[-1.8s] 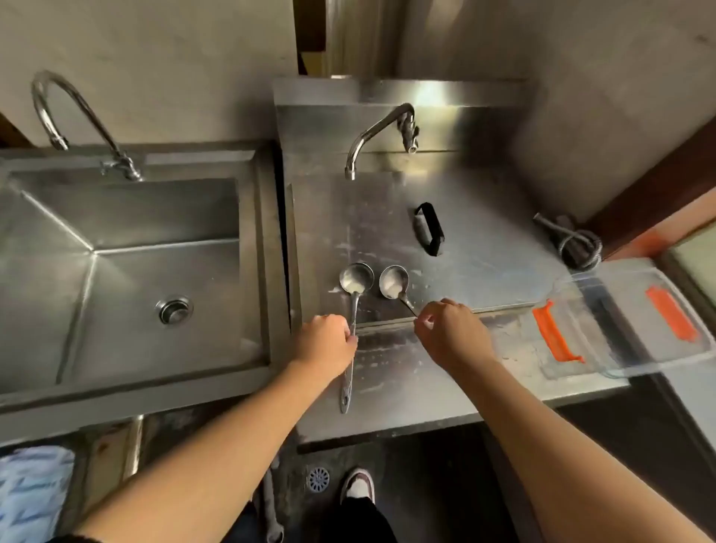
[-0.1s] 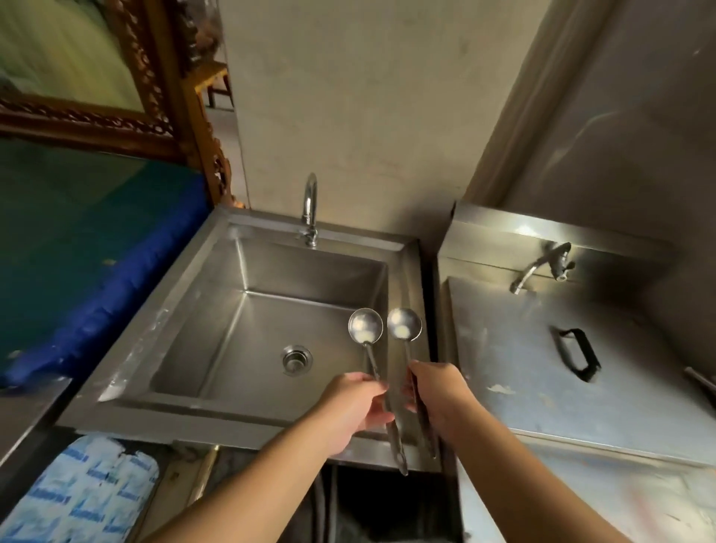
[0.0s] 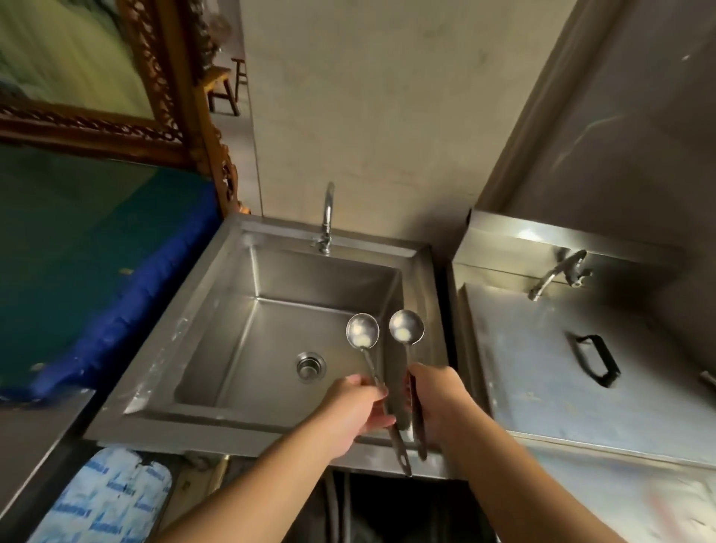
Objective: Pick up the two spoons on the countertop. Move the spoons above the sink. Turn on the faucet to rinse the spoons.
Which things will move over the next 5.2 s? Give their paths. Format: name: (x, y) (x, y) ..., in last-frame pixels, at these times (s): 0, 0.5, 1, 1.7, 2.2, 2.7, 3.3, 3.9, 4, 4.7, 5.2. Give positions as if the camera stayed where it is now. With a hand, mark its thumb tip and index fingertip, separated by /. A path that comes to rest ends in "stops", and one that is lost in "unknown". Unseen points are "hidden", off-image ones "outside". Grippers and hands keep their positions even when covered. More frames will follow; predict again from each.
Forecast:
steel ladle-style spoon: (364, 340) (269, 330) (308, 301) (321, 274) (322, 268) (326, 266) (327, 258) (324, 262) (324, 261) (323, 264) (319, 259)
steel ladle-style spoon: (407, 336) (331, 321) (346, 288) (350, 248) (345, 248) (346, 244) stops
left hand: (385, 392)/(386, 389) (314, 368)/(313, 370) (346, 334)/(347, 325) (305, 286)/(294, 289) (317, 249)/(316, 236) (311, 245)/(310, 241) (314, 242)/(314, 241) (316, 241)/(316, 240) (316, 241)/(316, 240) (315, 261)/(323, 256) (331, 266)/(322, 255)
right hand: (411, 379)/(404, 387) (332, 352)/(329, 355) (361, 316)/(362, 320) (350, 272)/(366, 278) (347, 265)/(358, 275) (348, 263)/(358, 271) (344, 261)/(355, 269) (340, 262)/(354, 271) stops

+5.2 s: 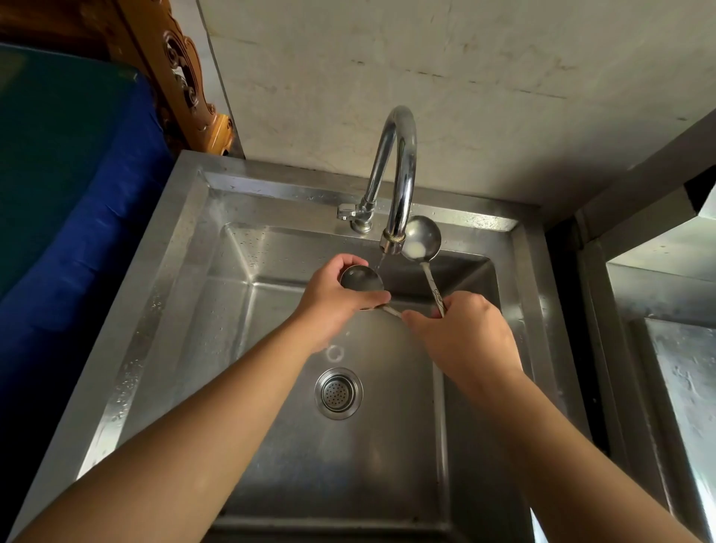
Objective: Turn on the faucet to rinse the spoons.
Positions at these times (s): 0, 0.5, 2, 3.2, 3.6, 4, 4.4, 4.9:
steel ladle-style spoon: (366, 283) (377, 294) (371, 292) (364, 302) (347, 311) (327, 335) (327, 356) (339, 350)
steel ladle-style spoon: (422, 246) (436, 244) (434, 245) (426, 245) (406, 250) (367, 265) (367, 277) (381, 289)
left hand: (392, 299)/(369, 267) (368, 281)/(376, 267) (386, 303)/(377, 271) (353, 282)/(371, 276) (321, 294)/(344, 285) (313, 284)/(324, 288) (391, 293)/(374, 256) (364, 265)/(379, 254)
right hand: (410, 309)/(436, 323) (416, 310)/(444, 323) (412, 317)/(445, 330) (407, 320)/(442, 335) (393, 323)/(426, 330) (370, 340)/(409, 343) (371, 361)/(409, 364) (382, 359)/(417, 374)

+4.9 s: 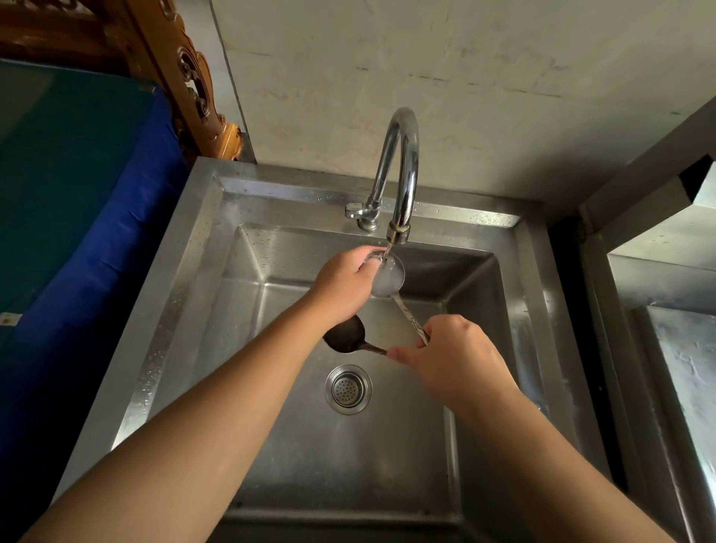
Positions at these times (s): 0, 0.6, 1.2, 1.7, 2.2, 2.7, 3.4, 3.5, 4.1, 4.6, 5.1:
steel ladle-style spoon: (350, 337) (341, 340) (342, 335) (344, 332) (337, 344) (333, 341) (354, 301) (353, 299) (345, 280) (393, 271) (364, 278)
steel ladle-style spoon: (388, 280) (382, 276) (384, 279) (388, 281) (381, 285) (381, 285) (387, 279) (384, 276) (384, 259) (434, 261) (399, 259)
left hand: (372, 259)/(386, 249) (397, 278)/(393, 253) (382, 295)/(392, 252) (374, 256)/(396, 250) (389, 291)/(394, 266) (358, 261)/(381, 263) (346, 312)/(347, 298) (349, 307)/(346, 290) (345, 286)/(365, 264) (417, 293)/(403, 256) (353, 239)/(375, 255)
right hand: (391, 345)/(425, 358) (381, 352)/(416, 360) (385, 348)/(418, 366) (385, 347)/(417, 365) (378, 361)/(410, 379) (401, 328)/(412, 371) (413, 324)/(410, 352) (411, 318)/(412, 349) (401, 318)/(411, 342) (432, 324)/(440, 347) (410, 316)/(415, 336)

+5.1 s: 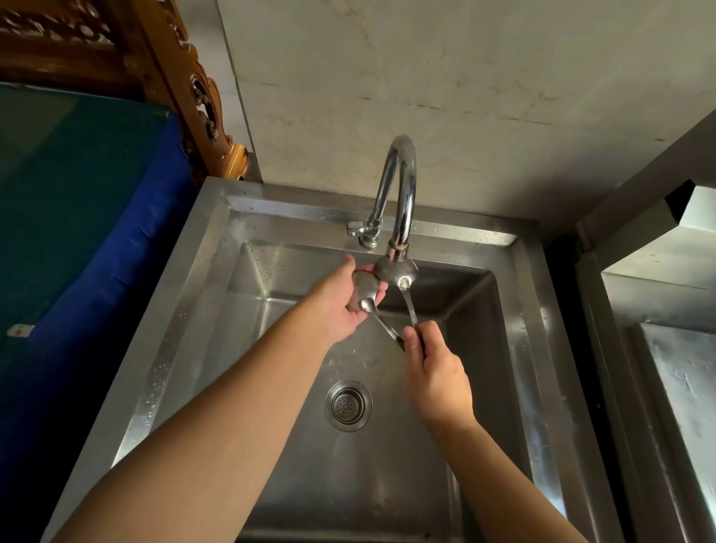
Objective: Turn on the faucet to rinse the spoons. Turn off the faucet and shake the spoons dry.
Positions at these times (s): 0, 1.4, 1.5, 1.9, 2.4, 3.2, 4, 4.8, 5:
steel ladle-style spoon: (365, 293) (392, 304) (395, 302) (399, 312) (412, 305) (320, 268) hidden hidden hidden
steel ladle-style spoon: (398, 275) (416, 311) (419, 310) (422, 322) (439, 311) (483, 301) hidden hidden hidden
left hand: (354, 256)/(375, 272) (358, 273)/(360, 239) (360, 283)/(363, 243) (355, 279)/(355, 231) (401, 344)/(419, 352) (256, 353)/(255, 368) unknown
right hand: (409, 331)/(414, 351) (417, 363)/(420, 392) (418, 359)/(420, 389) (421, 370)/(417, 396) (432, 363)/(421, 387) (559, 393)/(531, 377) unknown

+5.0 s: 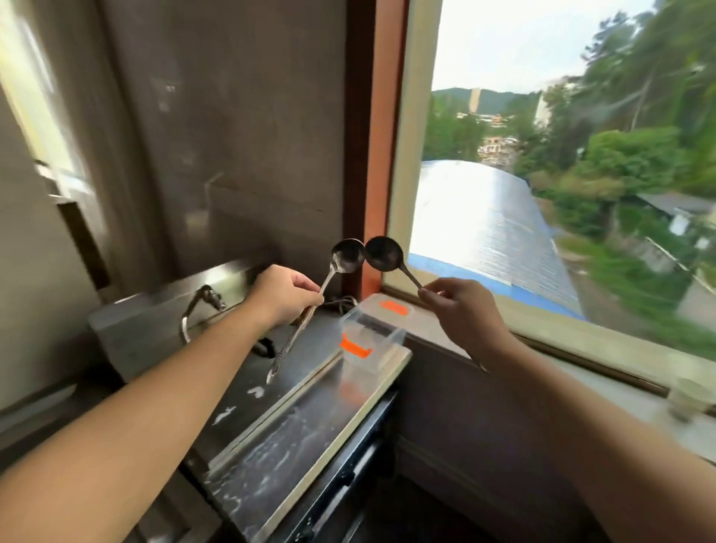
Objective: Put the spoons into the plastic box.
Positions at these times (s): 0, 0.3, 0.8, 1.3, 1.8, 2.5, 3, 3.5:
steel ladle-style spoon: (343, 261) (370, 270) (369, 307) (372, 324) (373, 316) stops
steel ladle-style spoon: (388, 257) (406, 269) (396, 299) (391, 313) (392, 310) (380, 316) (381, 325) (384, 319)
left hand: (321, 300)/(321, 299) (355, 300)/(356, 297) (359, 320)/(359, 316) (359, 327)/(355, 324) (361, 310)/(362, 313) (366, 329)/(365, 331) (371, 332)/(371, 335) (363, 336)/(362, 344)
right hand: (422, 290)/(419, 296) (424, 296)/(422, 303) (393, 316)/(399, 321) (382, 332)/(387, 333) (385, 328)/(388, 327) (372, 326)/(383, 325) (370, 329)/(380, 345) (370, 327)/(375, 335)

